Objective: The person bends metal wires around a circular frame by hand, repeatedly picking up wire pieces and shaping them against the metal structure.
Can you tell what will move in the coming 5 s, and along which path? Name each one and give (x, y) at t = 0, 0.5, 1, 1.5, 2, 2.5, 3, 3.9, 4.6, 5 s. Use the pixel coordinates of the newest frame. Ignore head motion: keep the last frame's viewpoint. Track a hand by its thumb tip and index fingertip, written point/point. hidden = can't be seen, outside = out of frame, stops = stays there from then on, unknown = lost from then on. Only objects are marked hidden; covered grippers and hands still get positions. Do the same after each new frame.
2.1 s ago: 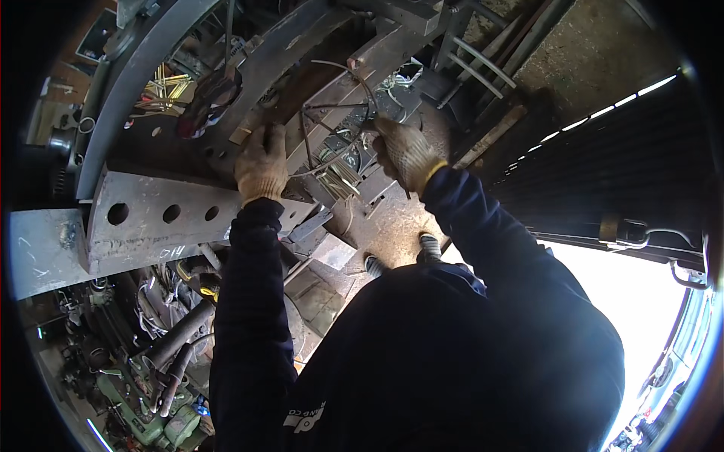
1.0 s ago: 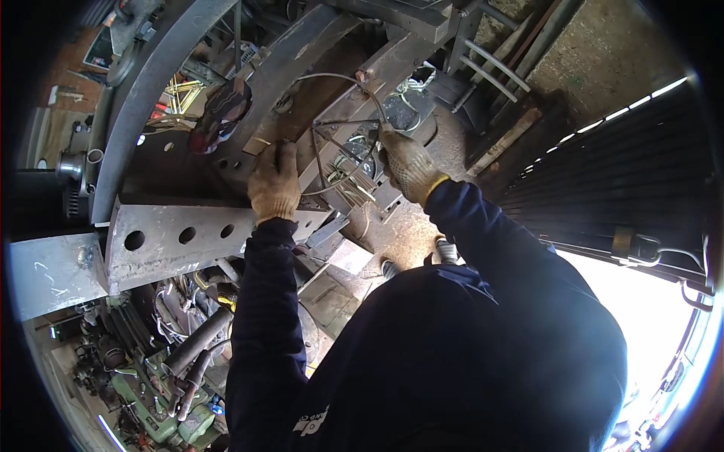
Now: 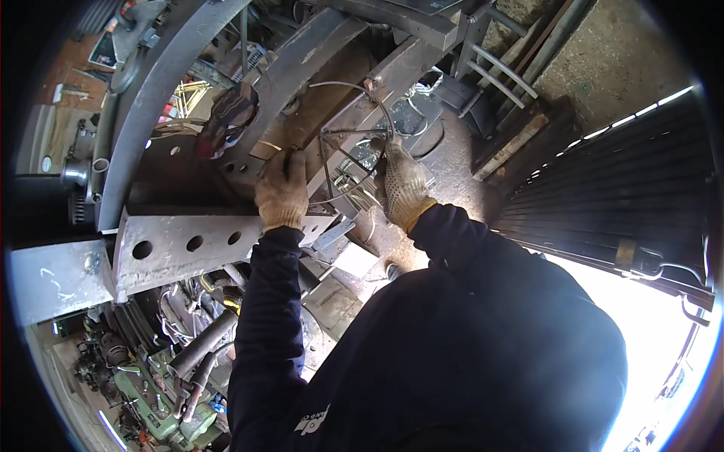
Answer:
thin metal wire rod: (385, 110) (379, 102) (395, 118) (420, 219) (422, 156) (426, 155) (427, 154) (429, 156) (396, 139) (397, 136)
left hand: (297, 152)/(290, 153) (301, 152)/(293, 153) (312, 153)/(290, 137) (394, 223)/(398, 205) (424, 204)/(412, 179) (429, 201)/(417, 191) (431, 200)/(414, 207) (433, 208)/(418, 211) (385, 213)/(380, 207) (397, 202)/(385, 179)
right hand: (395, 133)/(373, 141) (390, 118)/(371, 127) (398, 147)/(402, 142) (422, 233)/(426, 204) (420, 157)/(411, 163) (423, 162)/(409, 174) (429, 102)/(391, 127) (411, 109)/(399, 126) (402, 106)/(374, 118) (400, 99)/(367, 117)

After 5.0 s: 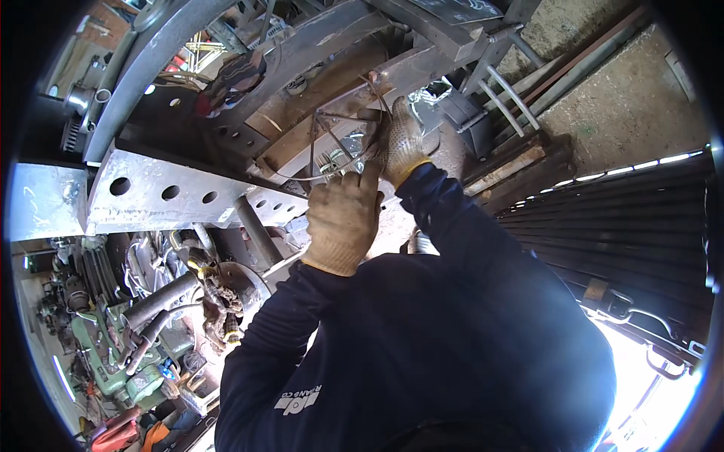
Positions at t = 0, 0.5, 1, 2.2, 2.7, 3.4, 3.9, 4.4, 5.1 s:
thin metal wire rod: (389, 131) (382, 128) (378, 121) (380, 112) (379, 104) (320, 76) (251, 156) (222, 387) (231, 320)
left hand: (375, 194)/(368, 170) (370, 184)/(370, 154) (360, 168)/(367, 147) (374, 159)/(358, 159) (366, 152)/(349, 157) (232, 155)/(265, 165) (205, 236)/(245, 213) (240, 392)/(234, 379) (243, 325)/(245, 327)
right hand: (401, 98)/(365, 108) (395, 91)/(369, 92) (404, 97)/(366, 109) (387, 111)/(363, 122) (383, 111)/(366, 122) (429, 87)/(397, 86) (368, 103)/(362, 109) (298, 182)/(294, 189) (339, 188)/(339, 185)

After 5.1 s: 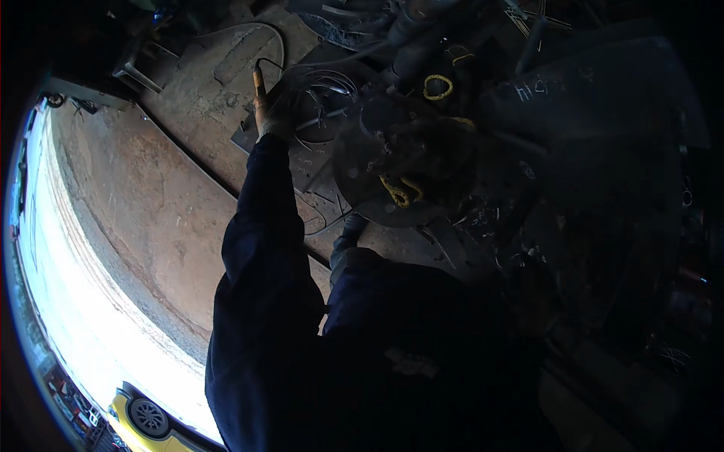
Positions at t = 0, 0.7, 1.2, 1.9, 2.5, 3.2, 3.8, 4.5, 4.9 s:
thin metal wire rod: hidden hidden hidden hidden (416, 228) (537, 338) (551, 320) stops
left hand: (279, 111)/(274, 113) (421, 309)/(447, 277) (426, 221)/(419, 221) (417, 204)/(412, 202) (391, 256)/(391, 256) (519, 326)/(530, 315) (569, 233)/(565, 210) (568, 231)/(562, 212) (563, 228)/(560, 209)
right hand: (530, 271)/(522, 262) (469, 287)/(466, 281) (448, 336)/(442, 336) (433, 348)/(429, 346) (441, 322)/(432, 322) (531, 338)/(537, 330) (547, 326)/(547, 317) stops

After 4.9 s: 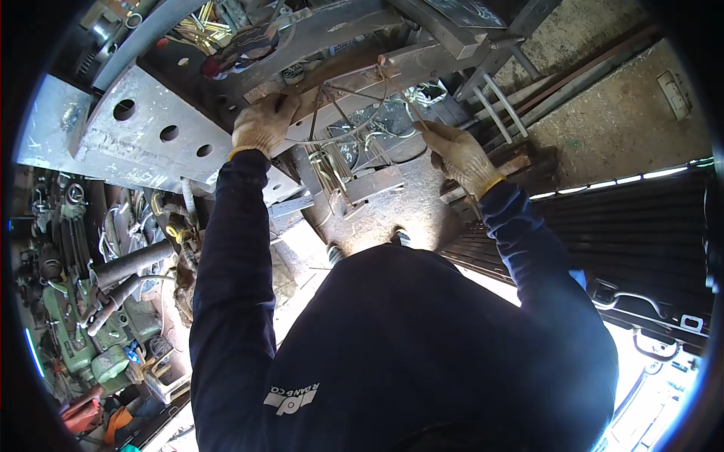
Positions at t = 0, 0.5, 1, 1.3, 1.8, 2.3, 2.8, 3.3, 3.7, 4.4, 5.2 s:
thin metal wire rod: (428, 132) (398, 132) (397, 123) (380, 123) (393, 117) (383, 110) (386, 93) (387, 95) (384, 98) (382, 88) (385, 87)
right hand: (426, 133)/(418, 130) (392, 134)/(382, 131) (393, 124)/(384, 128) (368, 120)/(368, 118) (387, 110)/(378, 130) (382, 110)/(363, 114) (388, 90)/(373, 115) (392, 109)/(366, 115) (363, 119)/(363, 114) (377, 100)/(363, 116) (385, 108)/(360, 110)

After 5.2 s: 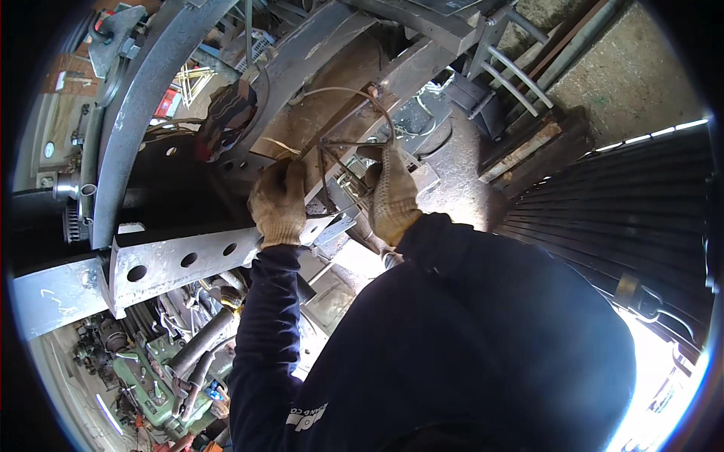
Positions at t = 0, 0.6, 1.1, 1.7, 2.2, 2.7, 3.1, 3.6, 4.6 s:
thin metal wire rod: (387, 116) (382, 111) (381, 111) (381, 148) (419, 189) (426, 164) (425, 166) (428, 161) (397, 154)
left hand: (293, 165)/(289, 166) (294, 164)/(288, 163) (293, 164)/(285, 160) (395, 192)/(383, 168) (415, 207)/(414, 179) (428, 208)/(409, 183) (429, 210)/(411, 194) (429, 213)/(416, 197) (396, 209)/(388, 198)
right hand: (395, 142)/(369, 151) (388, 126)/(372, 151) (391, 127)/(372, 143) (379, 215)/(387, 186) (424, 198)/(420, 189) (423, 158)/(412, 170) (424, 159)/(411, 172) (426, 165)/(413, 177) (409, 104)/(368, 124)

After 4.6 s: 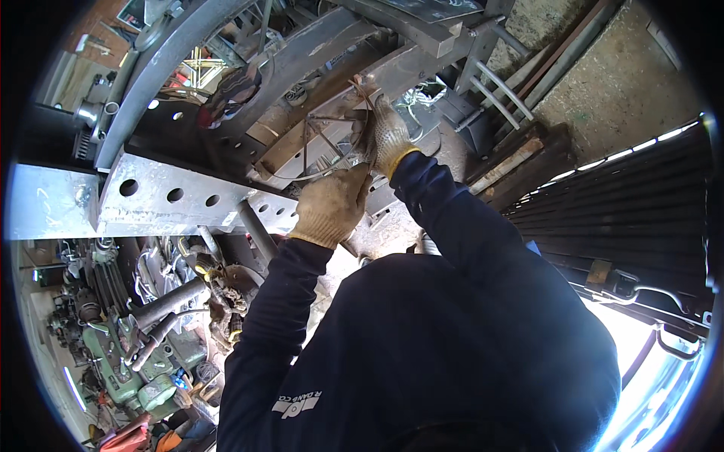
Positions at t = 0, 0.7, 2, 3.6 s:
thin metal wire rod: (374, 136) (369, 125) (367, 117) (234, 360)
left hand: (367, 181)/(361, 172) (355, 179)/(356, 153) (350, 157)/(347, 142) (273, 388)/(267, 376)
right hand: (390, 97)/(353, 110) (388, 90)/(359, 101) (370, 113)/(351, 120) (295, 218)/(286, 223)

